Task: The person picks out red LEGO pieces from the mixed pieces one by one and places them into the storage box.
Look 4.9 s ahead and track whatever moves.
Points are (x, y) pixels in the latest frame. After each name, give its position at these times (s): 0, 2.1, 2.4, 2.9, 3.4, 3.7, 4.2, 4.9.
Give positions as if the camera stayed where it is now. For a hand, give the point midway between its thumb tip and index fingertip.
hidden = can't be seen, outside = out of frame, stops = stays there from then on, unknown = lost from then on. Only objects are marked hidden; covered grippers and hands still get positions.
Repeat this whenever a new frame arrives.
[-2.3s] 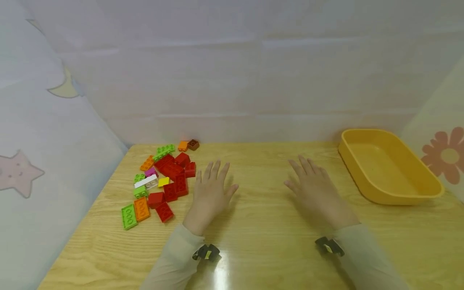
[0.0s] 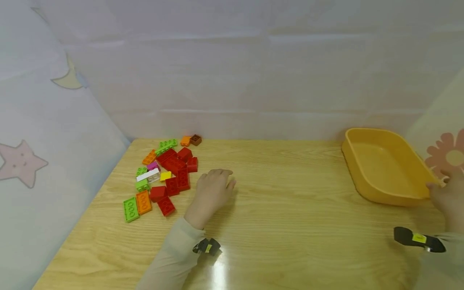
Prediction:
yellow plastic storage box: (391, 166) hidden (313, 160) (301, 160) (297, 159) (294, 158) stops
left hand: (239, 178) (239, 180) (239, 180) (238, 180) (238, 180) (239, 181) (238, 180) (217, 172)

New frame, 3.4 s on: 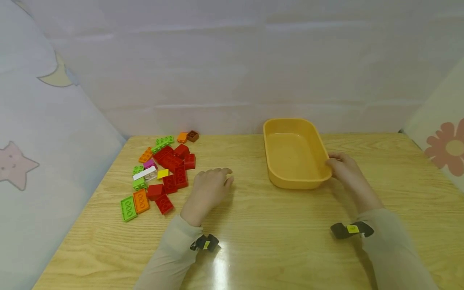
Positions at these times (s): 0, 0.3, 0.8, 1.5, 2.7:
left hand: (237, 176) (238, 177) (237, 176) (215, 169) unknown
right hand: (332, 156) (324, 155) stops

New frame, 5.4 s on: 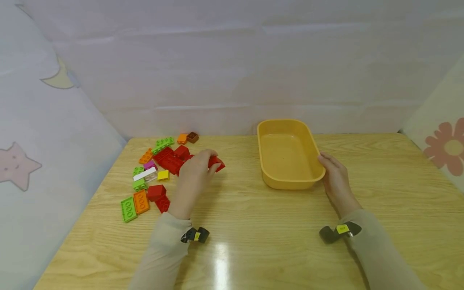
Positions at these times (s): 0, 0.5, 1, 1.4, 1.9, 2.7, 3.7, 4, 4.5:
red LEGO brick: (217, 164) (231, 165) (243, 167) (250, 163) (267, 161) (268, 173) stops
left hand: (222, 161) (237, 163) (249, 164) (257, 162) (274, 162) (277, 171) (269, 160) (242, 149) unknown
right hand: (323, 155) (323, 154) (322, 154) (319, 154) (314, 156) stops

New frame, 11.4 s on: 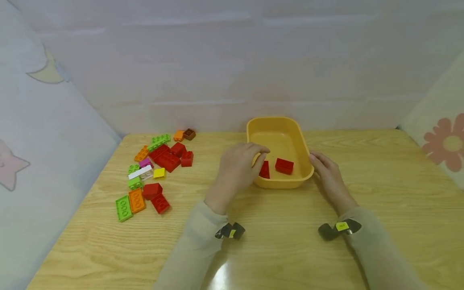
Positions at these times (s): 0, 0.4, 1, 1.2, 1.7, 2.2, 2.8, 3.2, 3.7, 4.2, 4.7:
red LEGO brick: (160, 204) (160, 204) (160, 204) (160, 204) (160, 204) (163, 203) (165, 204) (166, 205) (181, 198) (194, 194) (211, 189)
left hand: (271, 155) (263, 163) (206, 171) (189, 175) (172, 198) (172, 204) (173, 207) (174, 207) (190, 200) (204, 195) (220, 190)

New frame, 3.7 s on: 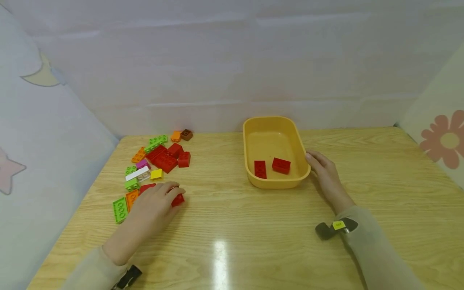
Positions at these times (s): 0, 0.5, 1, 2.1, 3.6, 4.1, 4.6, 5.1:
red LEGO brick: (177, 199) (190, 194) (206, 190) (236, 167) (279, 172) stops
left hand: (186, 201) (200, 196) (216, 190) (246, 167) (290, 173) (288, 176) (284, 170) (264, 152)

